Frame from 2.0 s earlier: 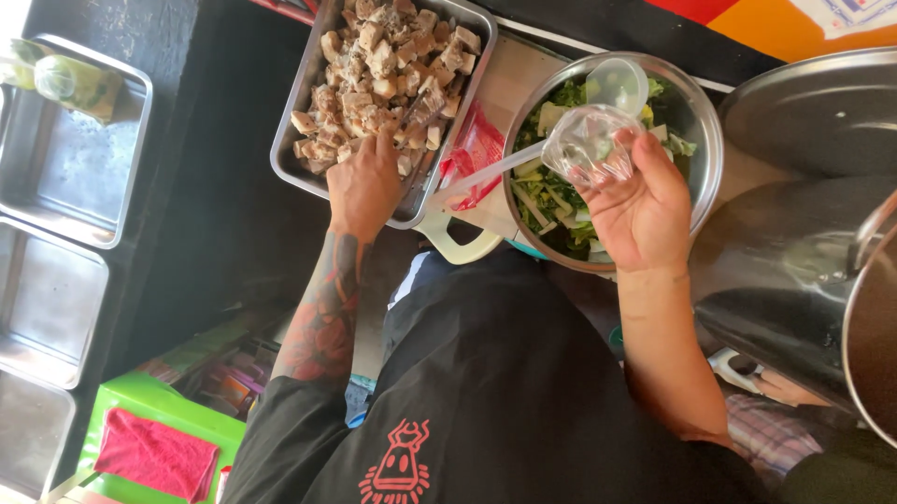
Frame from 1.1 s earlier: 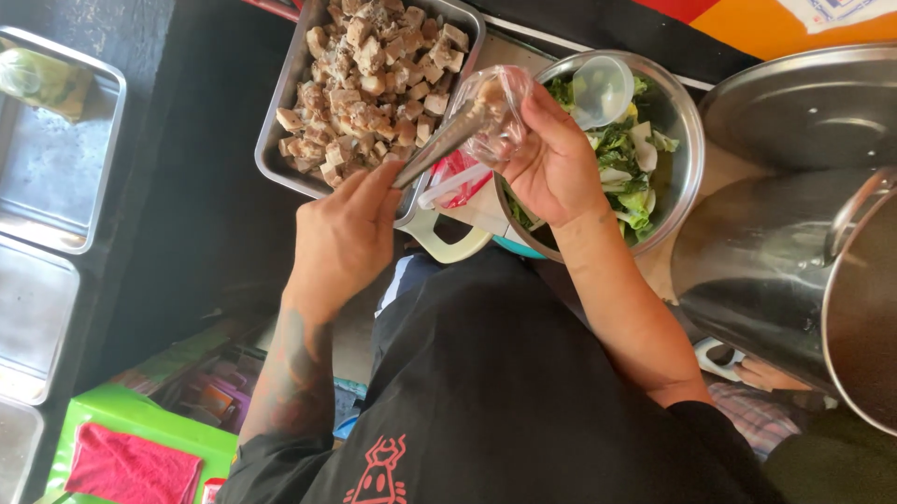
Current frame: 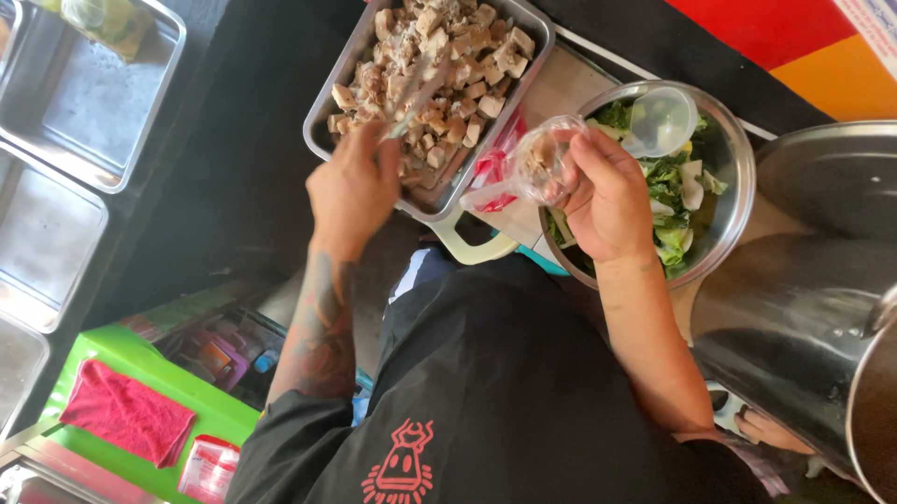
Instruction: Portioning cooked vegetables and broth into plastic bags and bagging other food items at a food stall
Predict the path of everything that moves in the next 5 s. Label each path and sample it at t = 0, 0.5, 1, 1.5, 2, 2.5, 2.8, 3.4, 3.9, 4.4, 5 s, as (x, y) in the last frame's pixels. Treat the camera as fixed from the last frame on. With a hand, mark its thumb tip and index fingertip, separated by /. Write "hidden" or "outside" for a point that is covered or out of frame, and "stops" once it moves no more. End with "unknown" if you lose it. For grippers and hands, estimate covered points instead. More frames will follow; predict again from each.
clear plastic bag: (547, 158) (504, 151) (497, 148) (539, 129) (515, 129) (520, 112) (557, 107) (567, 112) (542, 116) (499, 119) (505, 140)
metal tongs: (418, 95) (506, 83) (480, 80) (403, 167) (408, 152) (385, 162) (402, 163) (401, 160) (408, 141) (447, 147) (452, 125)
left hand: (397, 148)/(386, 130) (487, 142)/(479, 144) (462, 138)/(437, 155) (382, 181)/(362, 195) (374, 187)/(372, 177) (370, 183)/(363, 172) (399, 188)/(391, 183) (398, 183)/(398, 171) (384, 180)/(390, 192) (400, 186)/(401, 173) (448, 142)/(468, 161)
right hand: (577, 139)/(564, 136) (530, 121)/(523, 126) (518, 112)/(517, 124) (582, 109)/(561, 120) (552, 112)/(531, 110) (565, 92)/(538, 84) (607, 91)/(584, 79) (618, 98)/(593, 87) (583, 106)/(561, 93) (539, 102)/(513, 85) (553, 97)/(518, 98)

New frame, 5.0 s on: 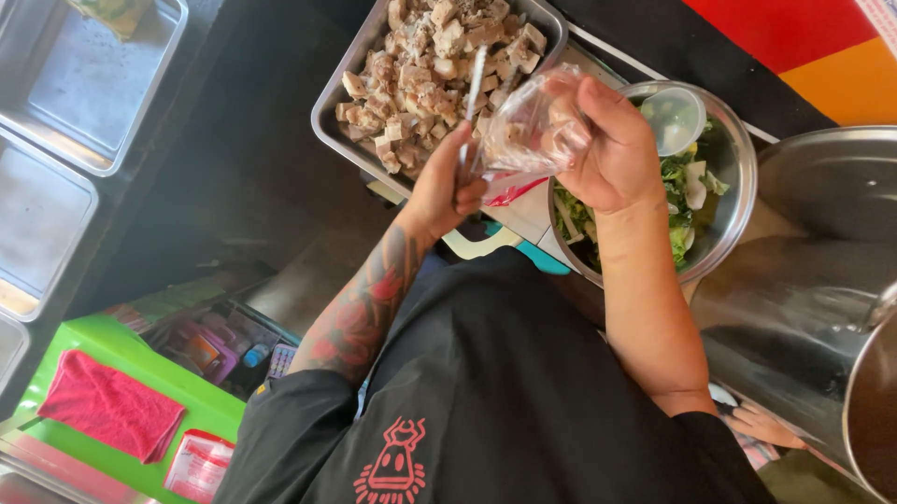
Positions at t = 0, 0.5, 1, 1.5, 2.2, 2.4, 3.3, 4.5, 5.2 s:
clear plastic bag: (533, 126) (545, 124) (612, 94) (600, 99) (581, 108) (579, 109) (582, 103) (592, 106) (601, 118)
metal tongs: (472, 112) (438, 67) (352, 111) (373, 139) (386, 140) (386, 143) (374, 119) (312, 120) (545, 115)
cooked meat cube: hidden hidden hidden hidden hidden hidden hidden (344, 89) (606, 102)
left hand: (468, 129)/(486, 150) (442, 121)/(444, 106) (335, 146)/(326, 126) (345, 169)/(337, 172) (363, 168)/(362, 155) (367, 171)/(362, 156) (351, 150)/(352, 137) (290, 154)/(300, 158) (463, 128)/(477, 128)
right hand: (584, 84)/(549, 84) (618, 89)/(595, 95) (673, 83)/(644, 71) (658, 86)/(630, 72) (634, 92)/(608, 79) (632, 93)/(607, 82) (633, 91)/(607, 77) (645, 92)/(621, 79) (644, 107)/(629, 96)

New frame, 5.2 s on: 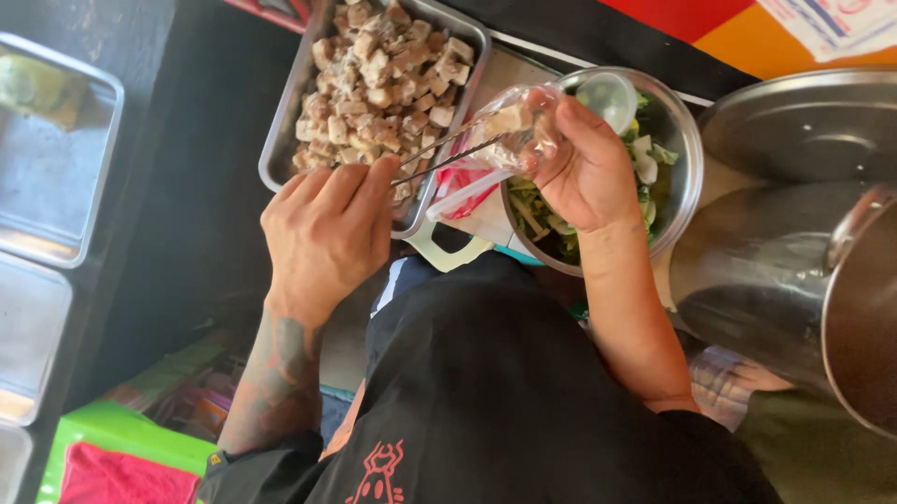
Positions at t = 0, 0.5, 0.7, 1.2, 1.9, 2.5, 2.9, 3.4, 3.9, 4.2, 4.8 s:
clear plastic bag: (519, 129) (543, 136) (565, 145) (669, 178) (726, 218) (718, 253) (716, 250) (687, 238) (690, 218) (707, 221) (831, 262)
metal tongs: (442, 151) (488, 145) (373, 102) (358, 128) (394, 156) (382, 145) (462, 136) (624, 183) (667, 176) (705, 183) (656, 238)
translucent plastic ladle: (533, 154) (533, 154) (533, 154) (533, 154) (577, 139) (603, 152) stops
cooked meat cube: (507, 120) (537, 130) (555, 138) (647, 174) (709, 216) (702, 248) (699, 246) hidden hidden hidden hidden
pale cabbage leaf: hidden hidden hidden hidden hidden hidden hidden hidden (668, 148) (718, 142) hidden
left hand: (378, 172)/(392, 169) (420, 167)/(423, 149) (353, 156)/(339, 129) (377, 172)/(351, 150) (518, 176)/(515, 159) (364, 185)/(351, 173) (413, 177)/(416, 158) (554, 190)/(561, 185) (569, 204)/(578, 184) (599, 216)/(608, 191) (612, 225)/(609, 197)
right hand: (556, 111)/(539, 104) (586, 117)/(560, 103) (616, 125)/(587, 108) (743, 166)/(714, 151) (785, 216)/(763, 198) (771, 253)/(758, 237) (766, 257)/(760, 241) (744, 247)/(724, 223) (740, 221)/(719, 199) (757, 220)/(734, 197) outside

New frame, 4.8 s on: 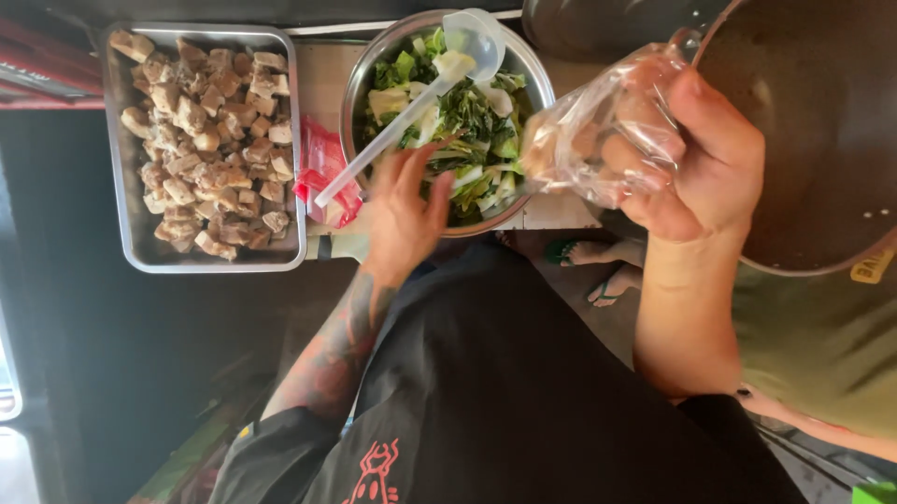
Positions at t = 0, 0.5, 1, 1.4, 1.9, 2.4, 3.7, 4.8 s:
clear plastic bag: (605, 129) (538, 134) (549, 135) (547, 141) (532, 137) (597, 115) (519, 136) (531, 133)
metal tongs: (428, 157) (428, 157) (428, 157) (428, 157) (428, 157) (432, 158) (476, 120) (484, 135)
pale cabbage leaf: hidden hidden hidden hidden hidden hidden (503, 69) (545, 114)
left hand: (445, 172)/(439, 144) (472, 146)/(509, 102) (503, 166)/(510, 111) (497, 160)/(511, 119) (474, 150)/(486, 124) (401, 174)/(399, 163) (427, 178)/(447, 165) (406, 172)/(405, 156)
right hand: (687, 85)/(642, 75) (613, 82)/(611, 90) (590, 97)/(588, 103) (591, 97)/(590, 107) (592, 96)/(593, 109) (646, 85)/(615, 76) (560, 116)/(533, 105) (561, 111)/(537, 92)

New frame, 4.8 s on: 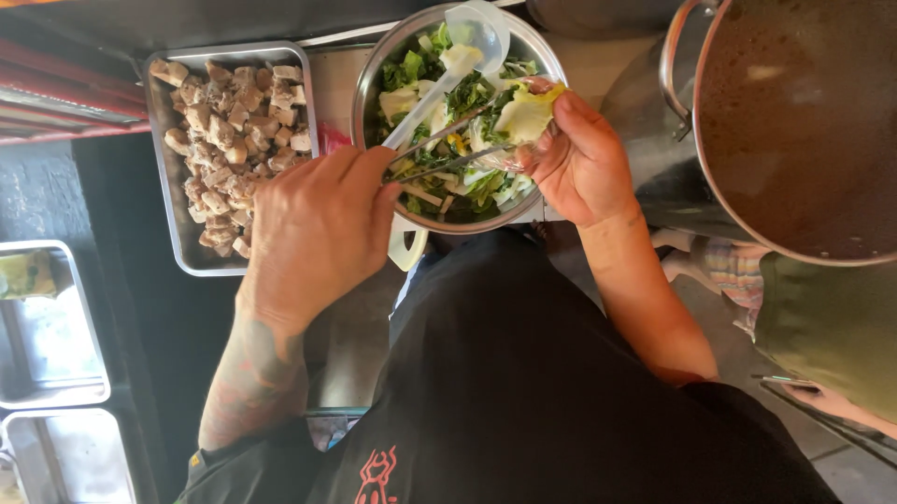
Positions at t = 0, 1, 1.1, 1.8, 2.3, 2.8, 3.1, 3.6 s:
clear plastic bag: (528, 129) (544, 122) (552, 125) (530, 129) (518, 128) (533, 126) (536, 124) (546, 126)
metal tongs: (446, 146) (416, 160) (421, 161) (421, 118) (464, 149) (466, 150) (452, 161) (437, 172)
pale cabbage leaf: (527, 113) (541, 124) (549, 126) (526, 134) hidden hidden hidden hidden
clump of leafy greens: hidden hidden hidden (476, 84) (531, 105) (516, 123) (528, 122) (542, 124)
left hand: (389, 182)/(389, 165) (391, 177)/(381, 184) (392, 178)/(386, 186) (380, 170)/(389, 158) (409, 175)/(417, 170) (377, 169)/(390, 183) (369, 183)/(377, 201) (391, 197)/(398, 195)
right hand: (558, 104)/(532, 87) (589, 99)/(562, 81) (591, 102)/(573, 85) (567, 106)/(544, 97) (562, 106)/(537, 91) (557, 104)/(529, 86) (573, 98)/(560, 93) (588, 100)/(568, 101)

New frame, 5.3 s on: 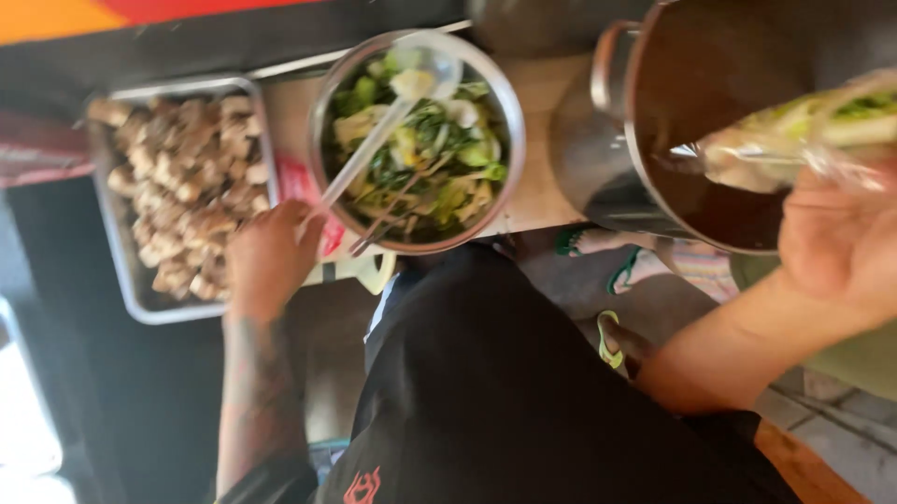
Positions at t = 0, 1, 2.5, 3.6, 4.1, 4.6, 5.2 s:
clear plastic bag: (799, 140) (847, 116) (848, 113) hidden hidden (592, 220) (380, 171)
translucent plastic ladle: (381, 133) (643, 36) (771, 78) hidden hidden hidden (674, 157)
left hand: (317, 219)/(306, 211) (480, 155)/(427, 114) (750, 103)/(730, 97) (661, 109)/(620, 98) (622, 82)/(613, 87) (516, 234)/(504, 199) (402, 322)/(395, 308)

